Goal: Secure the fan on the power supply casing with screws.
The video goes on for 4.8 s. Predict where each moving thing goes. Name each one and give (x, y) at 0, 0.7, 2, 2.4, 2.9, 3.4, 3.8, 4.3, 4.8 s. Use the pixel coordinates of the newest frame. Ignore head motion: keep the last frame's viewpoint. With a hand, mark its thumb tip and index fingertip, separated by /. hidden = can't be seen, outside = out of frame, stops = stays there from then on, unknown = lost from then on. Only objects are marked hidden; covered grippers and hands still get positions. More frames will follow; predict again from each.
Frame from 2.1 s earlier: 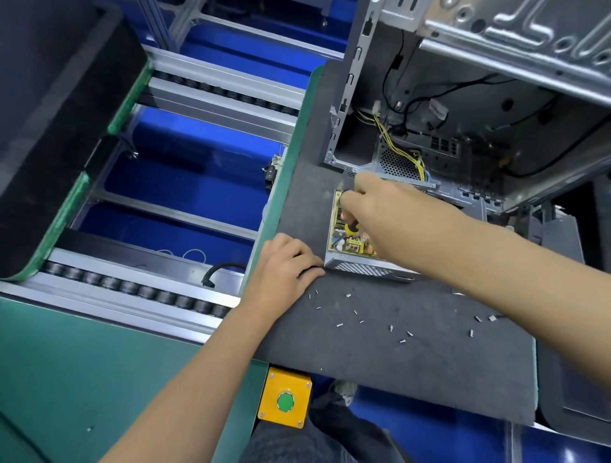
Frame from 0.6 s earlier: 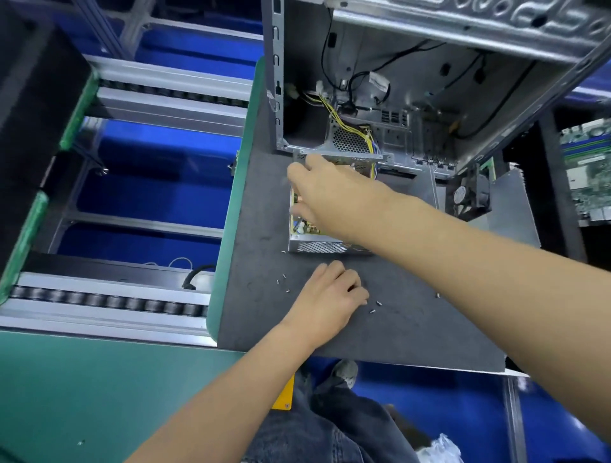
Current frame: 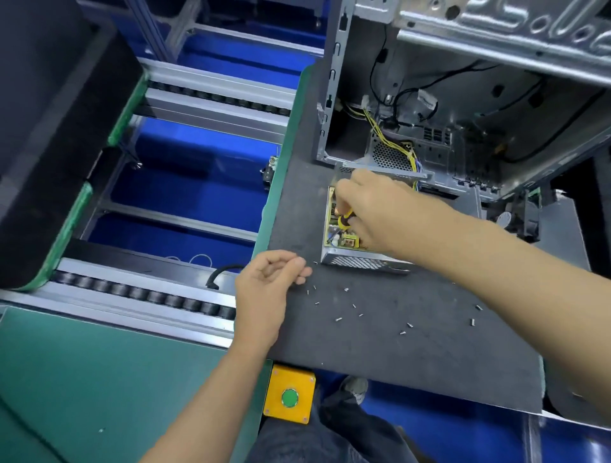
yellow and black screwdriver: (346, 219) (362, 217) (386, 200) (393, 179) (387, 175) (388, 148) (364, 143) (354, 149) (346, 153)
small silver screw: hidden hidden (323, 201) (330, 179) (324, 173) (331, 178) hidden hidden hidden
left hand: (299, 260)/(296, 256) (301, 221)/(305, 218) (315, 206)/(323, 201) (324, 185)/(329, 179) (327, 185)/(327, 172) (322, 185)/(326, 179) (316, 190)/(321, 170) (325, 200)/(324, 176) (325, 200)/(326, 178)
right hand: (356, 216)/(345, 206) (341, 212)/(359, 212) (393, 176)/(398, 202) (403, 171)/(410, 173) (399, 163)/(405, 165) (384, 140)/(397, 136) (352, 142)/(365, 134) (344, 150)/(355, 141) (338, 155)/(348, 145)

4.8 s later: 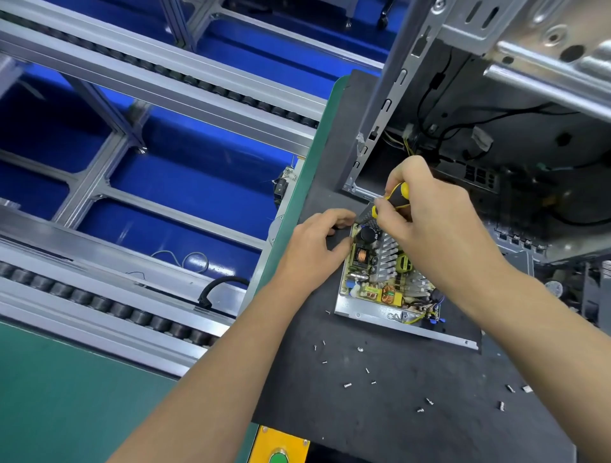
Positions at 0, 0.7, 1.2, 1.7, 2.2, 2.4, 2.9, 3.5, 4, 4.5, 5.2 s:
yellow and black screwdriver: (390, 200) (375, 208) (368, 208) (374, 211) (374, 211) (374, 211) (370, 219) (381, 210) (383, 213) (377, 213) (379, 224)
left hand: (347, 239)/(352, 214) (346, 238)/(351, 216) (345, 239)/(351, 218) (346, 240)/(351, 218) (345, 241)/(350, 221) (346, 241)/(352, 219) (345, 241)/(352, 222) (344, 240)/(352, 222) (347, 240)/(351, 222) (346, 240)/(352, 222) (396, 350)/(385, 352)
right hand: (378, 201)/(393, 192) (374, 186)/(398, 187) (381, 203)/(378, 181) (383, 193)/(388, 195) (363, 204)/(384, 200) (390, 199)/(383, 197) (381, 192)/(402, 205) (385, 214)/(394, 188) (408, 212)/(393, 205) (384, 205)/(395, 200) (372, 195)/(396, 183)

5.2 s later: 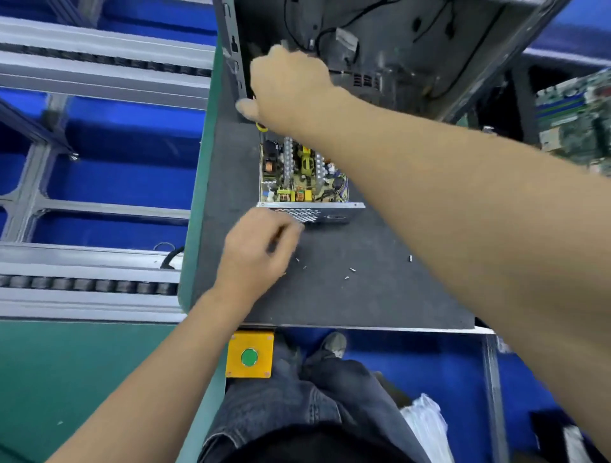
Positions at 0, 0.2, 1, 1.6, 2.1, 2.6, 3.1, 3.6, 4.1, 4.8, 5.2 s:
yellow and black screwdriver: (262, 125) (275, 118) (449, 158) (430, 154) (434, 143) (449, 130) (401, 112) (396, 112) (389, 111) (389, 105) (379, 108)
small silver screw: (352, 269) (352, 269) (358, 209) (364, 144) (356, 152) (372, 132) (359, 134) hidden hidden hidden hidden
left hand: (290, 215)/(291, 227) (338, 264)/(344, 259) (346, 171)/(355, 159) (362, 148)/(360, 140) (351, 157)/(353, 149) (370, 187)/(357, 158) (365, 202)/(346, 212) (365, 202)/(344, 213) (365, 208)/(346, 213) (365, 207)/(346, 212) (361, 210)/(345, 212)
right hand: (242, 97)/(264, 85) (271, 85)/(302, 101) (470, 143)/(474, 161) (452, 140)/(440, 156) (452, 124)/(448, 138) (473, 109)/(461, 128) (400, 99)/(405, 116) (394, 100)/(401, 116) (383, 103)/(393, 117) (378, 101)/(382, 87) (369, 101)/(385, 97)

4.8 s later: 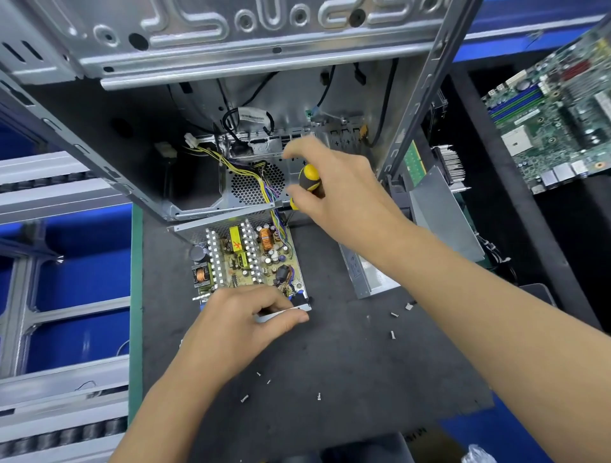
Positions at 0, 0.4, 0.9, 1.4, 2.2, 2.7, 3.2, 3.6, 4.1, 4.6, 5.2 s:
yellow and black screwdriver: (305, 185) (295, 191) (289, 203) (284, 200) (284, 203) (283, 205) (279, 205) (276, 205) (279, 199) (285, 197) (296, 186)
left hand: (306, 314)/(290, 319) (306, 314)/(291, 317) (305, 311)/(291, 311) (305, 310)/(288, 315) (304, 308)/(291, 313) (125, 280)/(152, 294) (158, 296)/(178, 308) (156, 295)/(179, 305) (138, 339)/(165, 341) (324, 353)/(318, 360) (266, 362)/(272, 352)
right hand: (289, 186)/(290, 169) (281, 187)/(298, 178) (281, 182)/(287, 169) (294, 183)/(284, 174) (271, 189)/(280, 191) (268, 195)/(301, 189) (278, 204)/(300, 182) (266, 183)/(295, 181) (258, 185)/(290, 168) (270, 171)/(282, 160) (294, 190)/(306, 160)

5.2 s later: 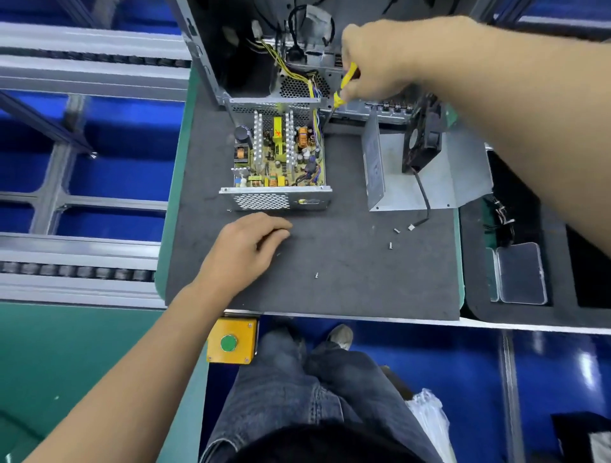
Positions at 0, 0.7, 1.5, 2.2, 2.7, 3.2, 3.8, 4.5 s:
yellow and black screwdriver: (344, 89) (335, 88) (336, 92) (330, 85) (336, 89) (382, 82) (330, 142) (319, 140)
small silver screw: (317, 275) hidden hidden hidden hidden hidden (225, 154) (236, 150)
left hand: (282, 233)/(288, 227) (304, 252)/(306, 253) (217, 219)/(218, 214) (255, 234)/(258, 233) (196, 199)/(205, 202) (182, 187)/(184, 182) (228, 163)/(222, 151) (233, 160)/(227, 145)
right hand: (341, 90)/(359, 66) (329, 79)/(340, 59) (324, 89)/(359, 94) (315, 90)/(333, 82) (329, 91)/(333, 83) (394, 50)/(407, 71) (347, 114)/(359, 146) (336, 114)/(346, 142)

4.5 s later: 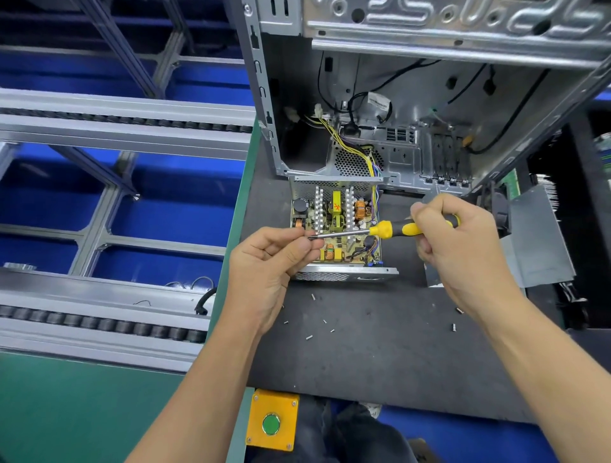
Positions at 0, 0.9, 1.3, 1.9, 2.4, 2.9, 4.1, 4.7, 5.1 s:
yellow and black screwdriver: (395, 229) (399, 232) (402, 235) (404, 240) (415, 230) (415, 217) (460, 199) (460, 218) (436, 219)
small silver screw: (312, 237) (318, 239) (320, 243) (323, 246) (333, 250) (335, 244) (386, 227) (389, 240) (381, 241)
left hand: (307, 245)/(305, 233) (316, 246)/(311, 236) (324, 248)/(307, 225) (327, 253)/(313, 236) (331, 257)/(330, 240) (332, 250)/(337, 231) (341, 238)/(338, 235) (358, 290)/(348, 264) (353, 286)/(347, 261)
right hand: (414, 205)/(426, 234) (419, 208)/(433, 239) (424, 208)/(438, 242) (422, 212)/(442, 247) (424, 205)/(434, 224) (424, 189)/(427, 204) (467, 176)/(473, 192) (464, 195)/(470, 214) (428, 201)/(444, 216)

